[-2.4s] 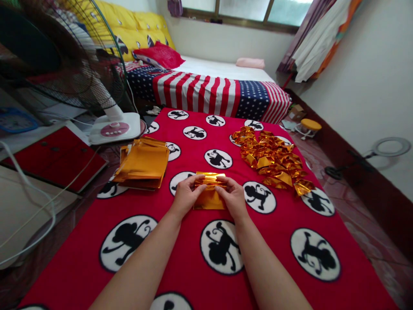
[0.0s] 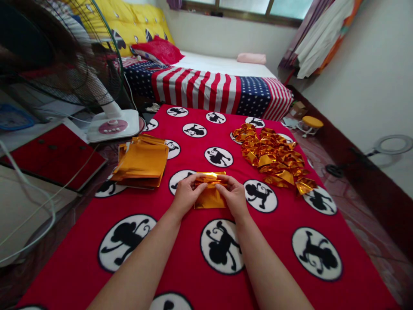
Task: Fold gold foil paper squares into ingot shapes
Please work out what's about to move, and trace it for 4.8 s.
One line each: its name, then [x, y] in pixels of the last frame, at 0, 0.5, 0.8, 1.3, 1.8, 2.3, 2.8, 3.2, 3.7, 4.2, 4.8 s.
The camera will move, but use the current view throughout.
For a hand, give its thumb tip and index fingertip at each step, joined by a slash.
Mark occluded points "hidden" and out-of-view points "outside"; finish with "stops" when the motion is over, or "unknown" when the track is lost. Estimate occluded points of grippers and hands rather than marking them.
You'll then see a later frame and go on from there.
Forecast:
left hand: [207, 184]/[208, 176] [206, 184]/[207, 176] [207, 184]/[208, 176] [207, 184]/[206, 176] [206, 183]/[206, 179] [206, 183]/[206, 181] stops
right hand: [216, 185]/[217, 177] [216, 185]/[217, 177] [216, 185]/[217, 177] [216, 185]/[219, 175] [217, 183]/[219, 178] [217, 183]/[220, 179] [217, 184]/[219, 179] [217, 183]/[220, 178] [218, 184]/[222, 179] [218, 184]/[223, 185] [218, 184]/[223, 186]

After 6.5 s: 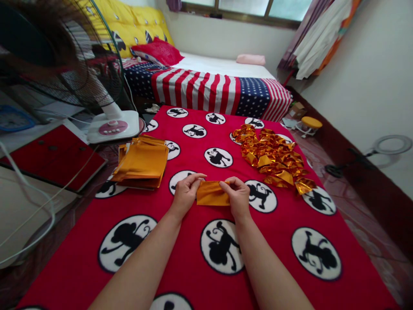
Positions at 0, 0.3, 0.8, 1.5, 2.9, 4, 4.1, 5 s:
left hand: [200, 180]/[206, 178] [198, 184]/[206, 187] [198, 184]/[206, 187] [199, 181]/[206, 183] stops

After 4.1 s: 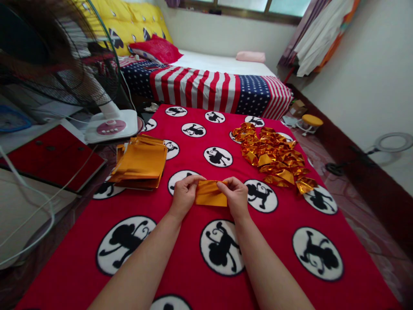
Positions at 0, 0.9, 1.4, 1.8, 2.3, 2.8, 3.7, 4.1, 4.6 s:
left hand: [198, 180]/[205, 181] [199, 181]/[206, 180] [207, 185]/[205, 175] [208, 185]/[207, 181] [206, 184]/[205, 183] [208, 185]/[207, 182] [204, 182]/[204, 183] stops

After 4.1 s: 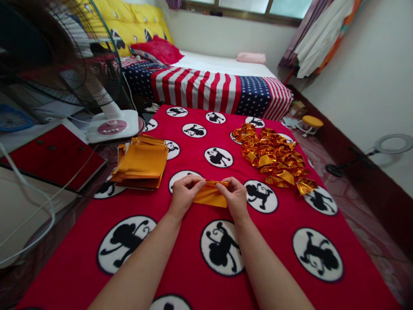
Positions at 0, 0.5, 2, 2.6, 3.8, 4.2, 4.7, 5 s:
left hand: [205, 182]/[205, 182] [206, 182]/[204, 181] [208, 186]/[209, 188] [208, 186]/[209, 188] [206, 185]/[206, 187] [211, 190]/[208, 176] [208, 192]/[208, 173] [206, 191]/[206, 174]
right hand: [217, 184]/[221, 186] [217, 184]/[221, 185] [216, 185]/[218, 188] [215, 185]/[216, 188] [216, 187]/[217, 193] [214, 187]/[216, 194] stops

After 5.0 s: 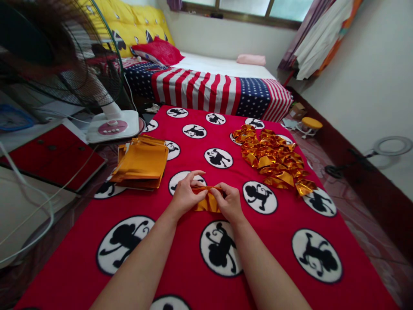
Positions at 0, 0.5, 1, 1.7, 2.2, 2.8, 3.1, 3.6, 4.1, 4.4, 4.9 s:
gold foil paper sheet: [208, 201] [210, 196] [209, 195] [211, 198] [211, 196] [211, 197] [212, 197] [212, 198] [212, 197] [211, 195] [214, 188]
left hand: [206, 192]/[205, 174] [203, 188]/[199, 174] [200, 187]/[198, 174] [207, 187]/[206, 188] [206, 185]/[205, 186] [208, 186]/[207, 186] [207, 187]/[207, 186] [208, 186]/[208, 187] [207, 186]/[206, 186] [212, 191]/[204, 171] [198, 177]/[192, 168]
right hand: [212, 189]/[213, 196] [216, 187]/[217, 194] [219, 186]/[221, 192] [218, 187]/[219, 193] [215, 188]/[218, 184] [215, 189]/[217, 191] [215, 189]/[220, 193] [216, 190]/[225, 196] [217, 185]/[218, 187] [219, 184]/[218, 186] [226, 180]/[226, 183]

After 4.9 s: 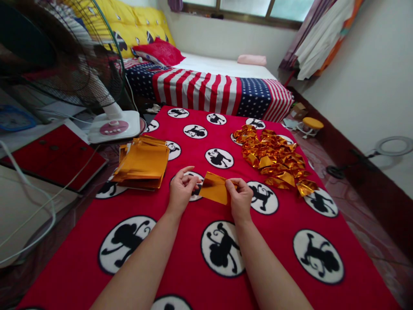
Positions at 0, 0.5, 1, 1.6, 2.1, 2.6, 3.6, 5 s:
gold foil paper sheet: [215, 189] [212, 184] [203, 184] [208, 174] [213, 176] [214, 174] [211, 188] [212, 191]
left hand: [199, 177]/[193, 168] [199, 179]/[209, 190] [200, 176]/[199, 191] [202, 176]/[201, 185] [205, 179]/[204, 183] [208, 183]/[205, 176] [202, 186]/[201, 178] [212, 203]/[214, 202]
right hand: [228, 180]/[227, 183] [220, 186]/[219, 186] [211, 193]/[209, 195] [225, 185]/[221, 181] [222, 183]/[223, 189] [223, 182]/[224, 188] [218, 194]/[216, 194] [221, 207]/[217, 201]

